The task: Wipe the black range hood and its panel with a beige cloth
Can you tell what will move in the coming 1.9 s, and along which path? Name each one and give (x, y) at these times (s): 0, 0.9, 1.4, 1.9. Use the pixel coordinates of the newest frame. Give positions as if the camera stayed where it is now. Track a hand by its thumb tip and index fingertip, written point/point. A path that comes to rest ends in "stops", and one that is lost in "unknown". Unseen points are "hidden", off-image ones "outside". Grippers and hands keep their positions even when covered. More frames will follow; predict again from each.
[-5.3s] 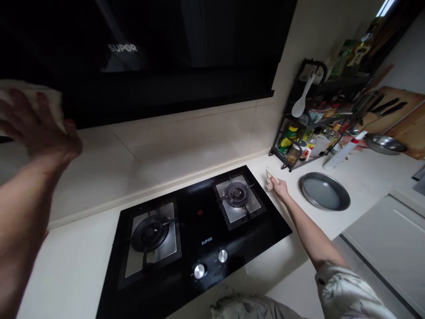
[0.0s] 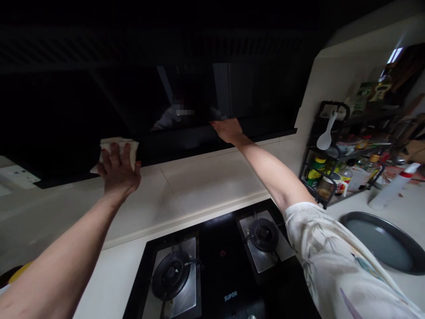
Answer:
beige cloth: (118, 152) (128, 153) (65, 178) (69, 180)
left hand: (139, 159)/(125, 146) (140, 165)/(144, 151) (74, 190)/(71, 175) (86, 196)/(82, 178)
right hand: (213, 124)/(213, 124) (217, 122)/(224, 123) (125, 147)/(131, 138) (59, 159)/(56, 151)

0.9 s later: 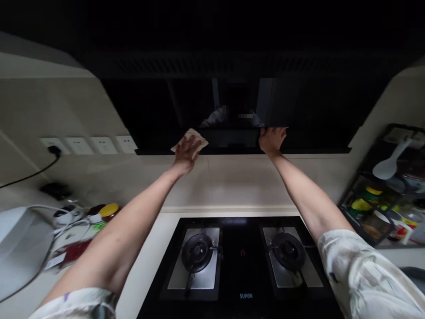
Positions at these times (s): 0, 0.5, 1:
beige cloth: (191, 141) (150, 150) (151, 152)
left hand: (197, 152)/(201, 142) (153, 160)/(153, 149) (158, 166)/(157, 153)
right hand: (265, 128)/(270, 129) (191, 136)/(195, 129) (151, 136)/(149, 130)

